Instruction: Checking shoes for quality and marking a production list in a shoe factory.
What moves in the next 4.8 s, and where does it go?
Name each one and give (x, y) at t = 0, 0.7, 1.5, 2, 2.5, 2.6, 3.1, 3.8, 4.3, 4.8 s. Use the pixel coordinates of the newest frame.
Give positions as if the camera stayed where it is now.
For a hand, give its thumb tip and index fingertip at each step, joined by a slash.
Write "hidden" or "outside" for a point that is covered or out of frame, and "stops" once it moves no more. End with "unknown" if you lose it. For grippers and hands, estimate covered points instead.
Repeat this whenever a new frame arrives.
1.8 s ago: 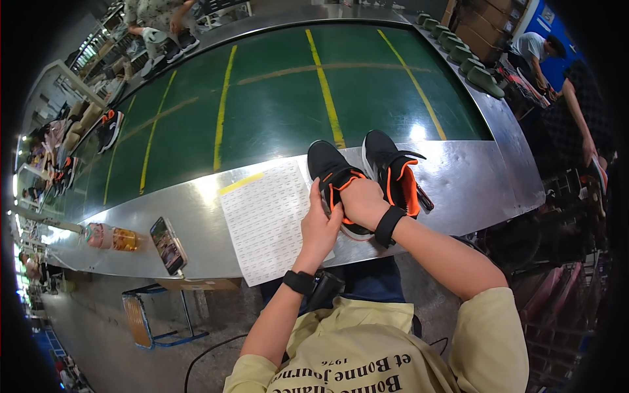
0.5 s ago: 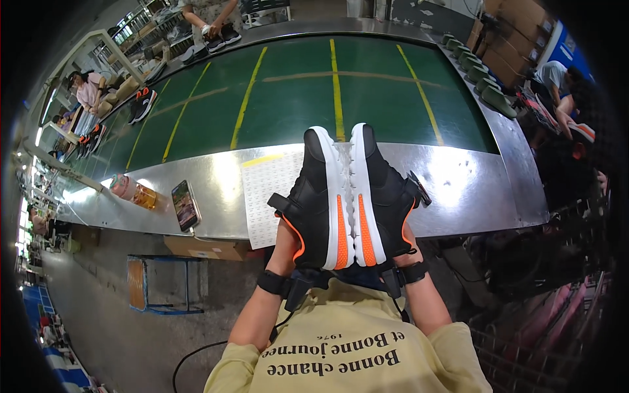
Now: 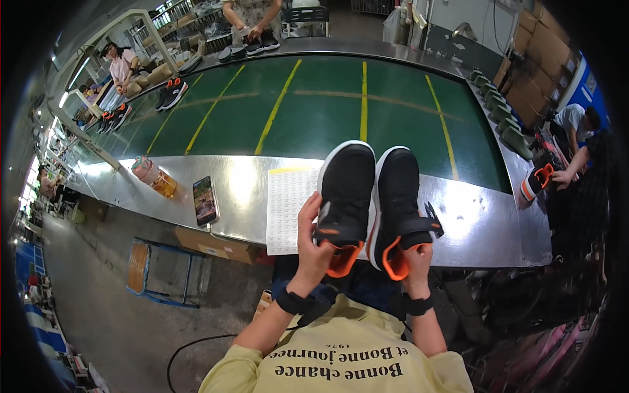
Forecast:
black and orange sneaker: (344, 206) (364, 206) (343, 212) (315, 209) (329, 219) (343, 213) (349, 192) (349, 192) (343, 212) (345, 211)
black and orange sneaker: (397, 211) (412, 208) (396, 221) (376, 218) (385, 221) (389, 219) (381, 202) (394, 216) (380, 210) (389, 206)
left hand: (339, 233)/(320, 198) (352, 249)/(335, 200) (310, 225)/(330, 219) (302, 224)/(325, 220) (313, 228)/(331, 220) (324, 217)/(342, 216) (376, 202)/(369, 174) (402, 211)/(413, 188) (342, 207)/(336, 186) (337, 218)/(331, 198)
right hand: (401, 242)/(410, 221) (404, 243)/(410, 225) (414, 236)/(400, 221) (401, 226)/(390, 205) (407, 221)/(395, 210) (410, 221)/(398, 208) (383, 207)/(386, 196) (412, 203)/(415, 193) (399, 212)/(399, 187) (367, 237)/(375, 212)

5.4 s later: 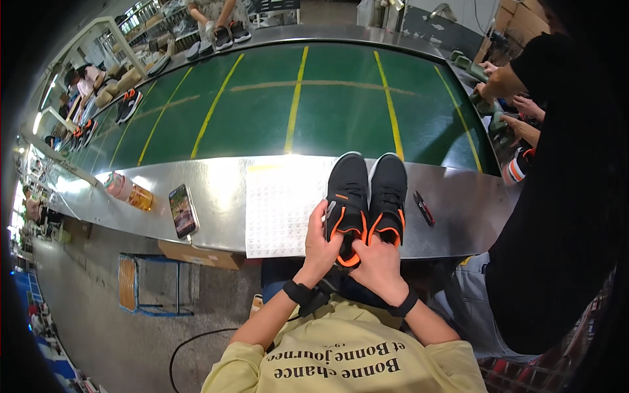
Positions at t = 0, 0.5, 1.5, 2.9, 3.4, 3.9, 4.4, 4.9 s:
black and orange sneaker: (346, 206) (348, 208) (376, 134) (266, 53) stops
black and orange sneaker: (387, 201) (387, 204) (369, 93) (325, 48) stops
left hand: (339, 231)/(325, 203) (335, 242)/(323, 214) (295, 195)/(289, 174) (294, 196)/(288, 173) (295, 188)/(288, 167) (294, 189)/(292, 174) (321, 236)/(318, 218) (320, 238)/(317, 220)
right hand: (351, 267)/(357, 254) (351, 264)/(356, 249) (381, 113)/(374, 117) (346, 155)/(340, 152) (325, 251)/(321, 231) (325, 248)/(322, 230) (328, 247)/(326, 228) (329, 247)/(328, 230)

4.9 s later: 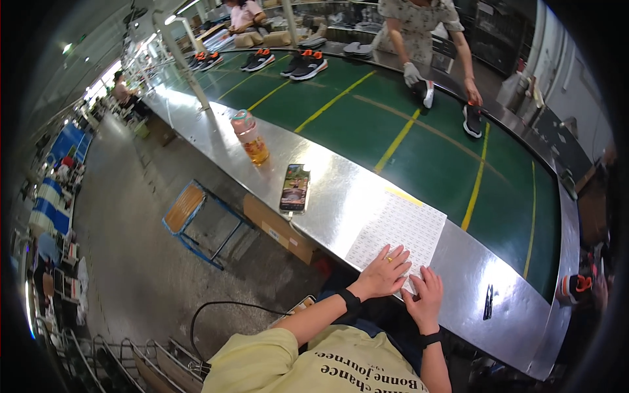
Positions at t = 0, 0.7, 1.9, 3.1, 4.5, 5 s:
right hand: (406, 291)/(415, 277) (398, 287)/(408, 275) (409, 289)/(419, 278) (422, 281)/(427, 273) (415, 286)/(430, 273) (420, 286)/(427, 279)

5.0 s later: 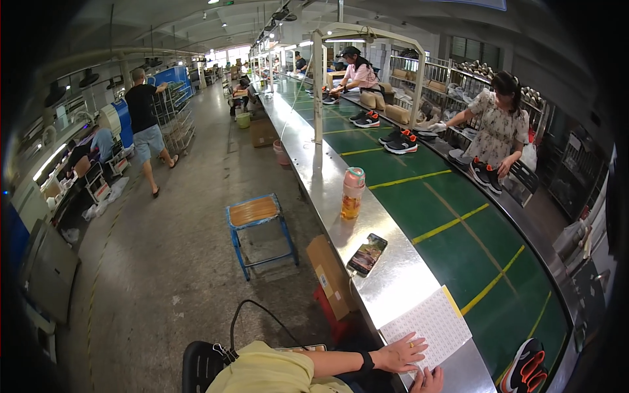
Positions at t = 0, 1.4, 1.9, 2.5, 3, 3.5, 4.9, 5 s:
black and orange sneaker: (521, 365) (522, 348) (516, 350) (460, 351) (445, 351) (437, 343) (422, 334) (422, 333)
black and orange sneaker: (535, 375) (537, 363) (529, 363) (490, 366) (470, 377) stops
left hand: (413, 369)/(421, 356) (403, 353)/(413, 345) (405, 356)/(418, 348) (417, 350)/(425, 339) (437, 356)/(435, 338) (423, 344)/(428, 330) (422, 309)/(419, 310) (422, 309)/(420, 310)
right hand: (421, 373)/(428, 370) (505, 368)/(519, 363) (512, 355)/(519, 357) (435, 382)/(446, 380) (463, 387)/(471, 384) outside (425, 325)/(433, 323) (424, 325)/(433, 323)

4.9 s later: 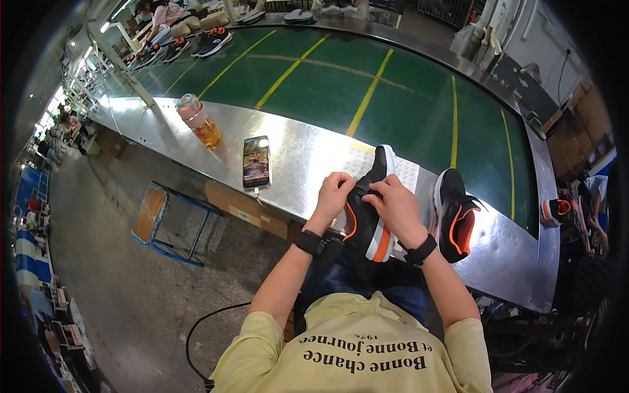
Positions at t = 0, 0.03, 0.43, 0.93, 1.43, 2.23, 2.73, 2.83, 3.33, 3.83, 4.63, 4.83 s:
black and orange sneaker: (371, 204) (370, 204) (368, 203) (364, 204) (371, 206) (394, 194) (379, 201) (381, 201) (392, 203) (375, 204) (391, 231) (395, 226)
black and orange sneaker: (453, 214) (453, 214) (453, 214) (453, 214) (452, 219) (460, 229) (459, 228) (460, 228) (446, 227) (450, 231) (448, 247) (449, 247)
black thread snips: hidden hidden hidden (486, 235) hidden hidden hidden hidden (485, 251) stops
left hand: (352, 180)/(350, 182) (352, 180)/(350, 182) (351, 178)/(350, 181) (321, 243)/(322, 246) (356, 199)/(354, 213) (405, 203)/(390, 203) (363, 205)/(361, 184) (368, 202)/(371, 182) (383, 208)/(382, 191) (374, 202)/(361, 187) (377, 241)/(388, 224) (370, 235)/(393, 228)
right hand: (366, 198)/(374, 190) (366, 198)/(373, 189) (364, 197)/(370, 192) (481, 234)/(486, 229) (462, 233)/(462, 218) (459, 248)/(451, 238) (471, 249)/(468, 232) (469, 248)/(470, 229) (447, 246)/(466, 226) (463, 241)/(456, 228) (454, 270)/(437, 249) (454, 271)/(440, 250)

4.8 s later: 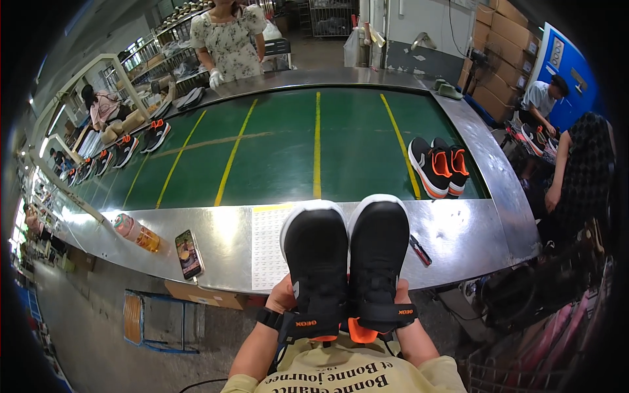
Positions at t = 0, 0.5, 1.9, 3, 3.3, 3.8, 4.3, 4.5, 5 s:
black and orange sneaker: (316, 267) (352, 228) (323, 204) (345, 223) (342, 231) (342, 231) (343, 231) (346, 234) (351, 208)
black and orange sneaker: (377, 263) (395, 226) (397, 227) (397, 227) (397, 227) (397, 227) (397, 227) (397, 227) (386, 226)
white printed label sheet: (270, 246) (270, 246) (273, 284) (318, 300) (316, 301) (315, 301) (315, 299) (297, 286) (295, 270)
left hand: (290, 286)/(319, 268) (328, 222)/(348, 223) (277, 230)/(276, 201) (340, 233)/(326, 239) (332, 243)/(326, 247) (332, 246)/(327, 245) (337, 242)/(328, 242) (302, 222)/(298, 232) (253, 212)/(259, 222)
right hand: (397, 282)/(373, 269) (412, 230)/(398, 223) (296, 228)/(291, 224) (350, 238)/(352, 239) (348, 245)/(354, 246) (340, 251)/(345, 250) (345, 247)/(345, 241) (381, 250)/(386, 235) (356, 228)/(364, 217)

